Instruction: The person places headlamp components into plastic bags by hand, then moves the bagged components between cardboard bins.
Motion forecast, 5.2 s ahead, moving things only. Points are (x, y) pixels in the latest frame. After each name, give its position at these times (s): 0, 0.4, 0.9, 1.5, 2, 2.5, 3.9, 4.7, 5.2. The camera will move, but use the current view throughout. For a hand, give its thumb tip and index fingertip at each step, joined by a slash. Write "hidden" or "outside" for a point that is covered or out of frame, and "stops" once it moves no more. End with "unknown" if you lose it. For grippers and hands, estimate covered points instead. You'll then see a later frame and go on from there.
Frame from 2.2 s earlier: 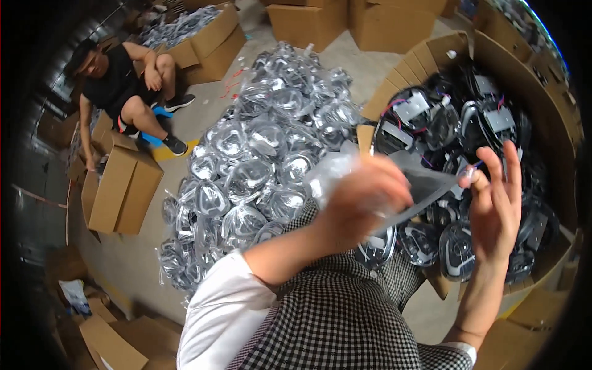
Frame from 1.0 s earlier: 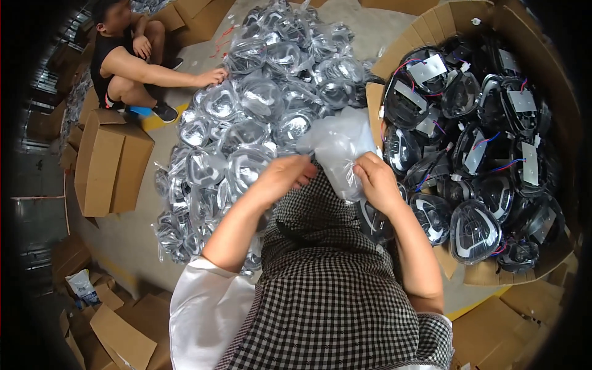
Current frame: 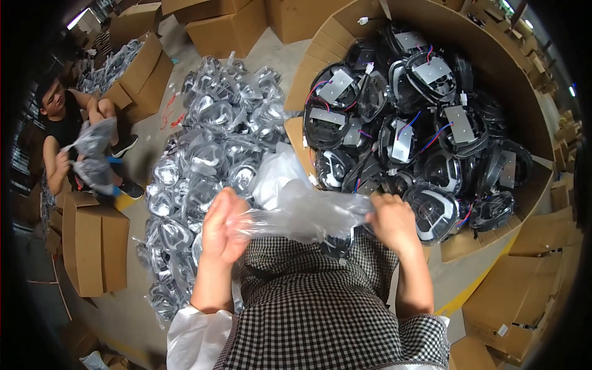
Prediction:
clear plastic bag: (310, 215) (325, 162) (346, 142) (320, 223) (276, 195) (289, 262) (249, 177) (258, 222) (185, 225)
black headlamp with clear lens: hidden hidden (377, 88) (354, 136) (488, 110) (329, 183) (272, 175) (259, 227) (186, 227)
black headlamp with metal plate: (335, 88) (335, 88) (326, 100) (311, 124) (252, 102) (331, 145) (254, 184) (244, 234) hidden
left hand: (228, 193)/(234, 209) (264, 117)/(264, 109) (343, 100)/(337, 87) (322, 148)/(315, 138) (252, 143)/(258, 145) (312, 170)/(319, 174) (200, 208)/(185, 181) (200, 210)/(195, 220) (221, 201)/(222, 201)
right hand: (371, 215)/(377, 198) (383, 196)/(373, 190) (378, 107)/(394, 88) (381, 152)/(394, 127) (509, 146)/(506, 134) (375, 188)/(375, 135) (332, 183)/(334, 147) (313, 191)/(312, 193) (291, 197)/(295, 198)

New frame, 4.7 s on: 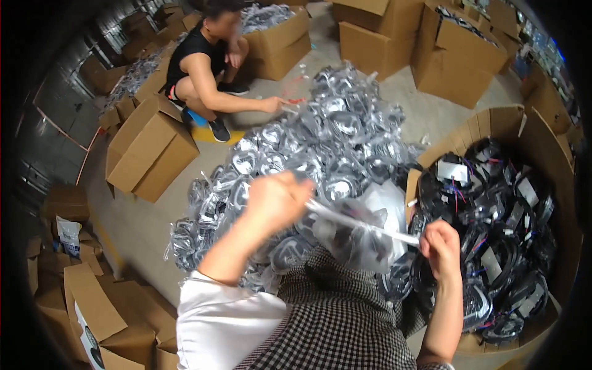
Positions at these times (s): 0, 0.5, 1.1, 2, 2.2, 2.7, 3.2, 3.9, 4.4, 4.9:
clear plastic bag: (356, 236) (273, 198) stops
black headlamp with clear lens: (356, 240) (273, 200) stops
clear plastic bag: hidden (382, 212) (380, 234) (377, 232) (358, 231) (391, 232) (433, 206) (382, 261) (414, 200) (404, 218)
black headlamp with clear lens: hidden hidden hidden hidden hidden hidden (479, 208) (450, 266) (376, 270) (399, 227)
black headlamp with metal plate: (451, 176) (451, 176) (451, 176) (451, 176) (451, 176) (451, 176) (466, 174) (445, 243) (405, 234) (413, 232)
left hand: (314, 197)/(302, 202) (328, 199)/(329, 199) (373, 246)/(380, 249) (322, 202)/(330, 206) (337, 217)/(341, 213) (396, 180)/(402, 174) (441, 168)/(439, 176) (429, 213)/(430, 220) (402, 172)/(397, 167) (346, 219)/(353, 218)
right hand: (421, 237)/(418, 238) (382, 228)/(383, 231) (378, 279)/(391, 279) (429, 259)/(429, 259) (394, 282)/(420, 242) (470, 218)/(476, 191) (476, 212)/(471, 201) (479, 275)/(482, 232) (409, 273)/(417, 218) (421, 218)/(460, 204)

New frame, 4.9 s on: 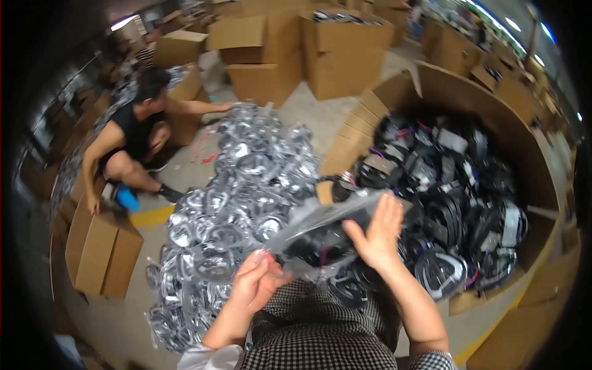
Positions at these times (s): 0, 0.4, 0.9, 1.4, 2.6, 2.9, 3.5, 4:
clear plastic bag: (324, 236) (333, 231) (335, 227) (355, 211) (295, 257) hidden hidden hidden
black headlamp with clear lens: (322, 245) (338, 229) (329, 228) (356, 217) hidden hidden hidden hidden
black headlamp with metal plate: (322, 250) (336, 234) (329, 234) (357, 220) hidden hidden hidden hidden
clear plastic bag: hidden hidden hidden hidden hidden (303, 230) (316, 228) (319, 223)
left hand: (266, 259)/(273, 255) (293, 259)/(309, 229) (286, 248)/(295, 225) (333, 240)/(355, 240) (198, 211)/(193, 216) (172, 208)/(170, 204) (273, 240)/(281, 250) (291, 232)/(295, 237)
right hand: (345, 226)/(381, 196) (368, 210)/(382, 184) (394, 185)/(395, 172) (382, 176)/(388, 156) (322, 247)/(316, 239) (280, 252)/(286, 248) (286, 245)/(288, 237) (290, 239)/(293, 232)

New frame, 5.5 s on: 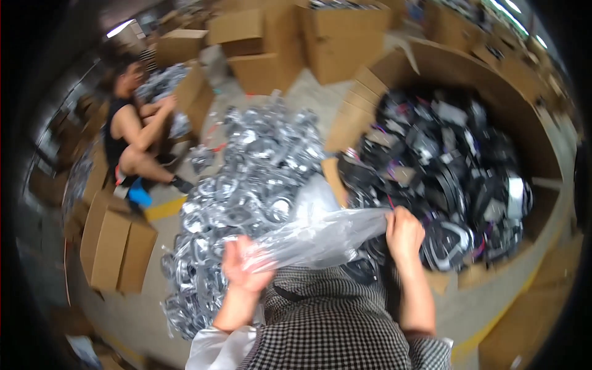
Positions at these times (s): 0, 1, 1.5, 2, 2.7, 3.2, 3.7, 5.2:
clear plastic bag: (314, 239) (395, 265) (365, 296) (323, 198) (333, 211) (330, 218) (315, 235) hidden
black headlamp with clear lens: hidden (471, 180) (392, 215) (437, 281) (333, 215) (331, 225) (313, 234) hidden
black headlamp with metal plate: hidden (398, 195) (378, 247) (426, 240) (330, 219) (332, 228) (313, 237) hidden
left hand: (224, 240)/(243, 251) (384, 211)/(390, 203) (357, 244)/(366, 228) (287, 183)/(283, 176) (276, 234)/(281, 225) (327, 198)/(364, 211) (339, 271)/(340, 270) (301, 229)/(311, 236)
right hand: (388, 215)/(396, 220) (455, 202)/(484, 174) (397, 280)/(414, 209) (460, 262)/(431, 227) (372, 219)/(386, 190) (399, 246)/(384, 163) (335, 273)/(333, 256) (351, 255)/(350, 246)

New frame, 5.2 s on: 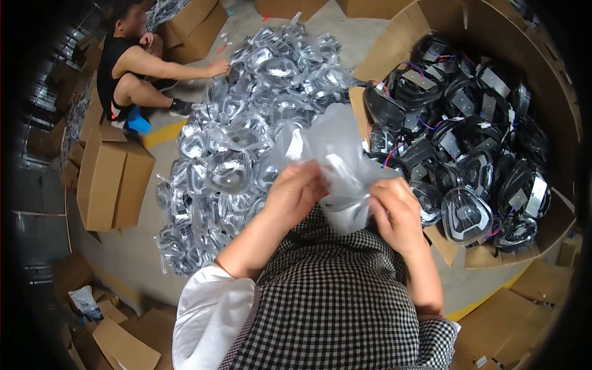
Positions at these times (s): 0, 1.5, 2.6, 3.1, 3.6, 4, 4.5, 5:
clear plastic bag: (340, 171) (358, 170) (354, 191) (320, 193) (347, 214) (308, 169) (320, 159) (341, 141)
black headlamp with clear lens: hidden hidden (423, 161) (471, 140) (511, 126) (446, 200) (424, 258) (355, 222)
black headlamp with metal plate: (384, 109) (384, 109) (384, 109) (359, 103) (442, 169) (408, 188) (389, 271) (292, 225)
left hand: (315, 160)/(327, 170) (346, 192)/(366, 179) (352, 121)/(365, 109) (343, 128)/(357, 113) (394, 193)/(416, 155) (366, 190)/(368, 188) (375, 213)/(377, 206) (347, 113)/(351, 96)
right hand: (373, 201)/(375, 191) (375, 199)/(384, 191) (424, 167)/(412, 142) (483, 164)/(496, 135) (513, 152)/(543, 130) (450, 257)/(471, 236) (460, 286)/(421, 221) (405, 232)/(361, 169)

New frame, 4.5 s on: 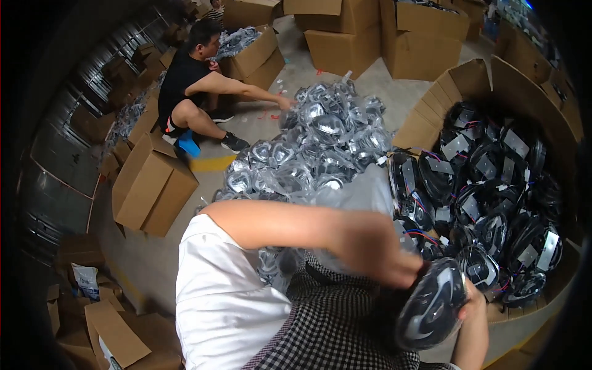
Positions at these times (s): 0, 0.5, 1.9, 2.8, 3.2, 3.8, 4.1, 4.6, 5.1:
clear plastic bag: (356, 208) (376, 196) (371, 191) (294, 199) (320, 145) stops
black headlamp with clear lens: (431, 303) (376, 262) (375, 199) (294, 202) (320, 146) stops
black headlamp with metal plate: (398, 310) (324, 258) (373, 205) (287, 211) (311, 151) hidden hidden hidden hidden
clear plastic bag: hidden hidden hidden (362, 205) (365, 204) (351, 197) (352, 205) (310, 174) (391, 221)
clear plastic bag: hidden hidden hidden hidden hidden (371, 206) (388, 223) (485, 222) (496, 218)
left hand: (394, 258)/(396, 253) (383, 174)/(388, 159) (381, 184)/(420, 193) (276, 121)/(269, 136) (346, 204)/(351, 221) (306, 192)/(315, 185) (308, 177)/(324, 180) (255, 157)/(262, 155) (330, 189)/(340, 197)
right hand: (460, 331)/(434, 271) (415, 274)/(389, 221) (416, 278)/(412, 234) (367, 219)/(371, 217) (381, 216)/(383, 216) (409, 233)/(429, 204) (424, 228)/(433, 211) (522, 254)/(533, 244) (447, 235)/(452, 237)

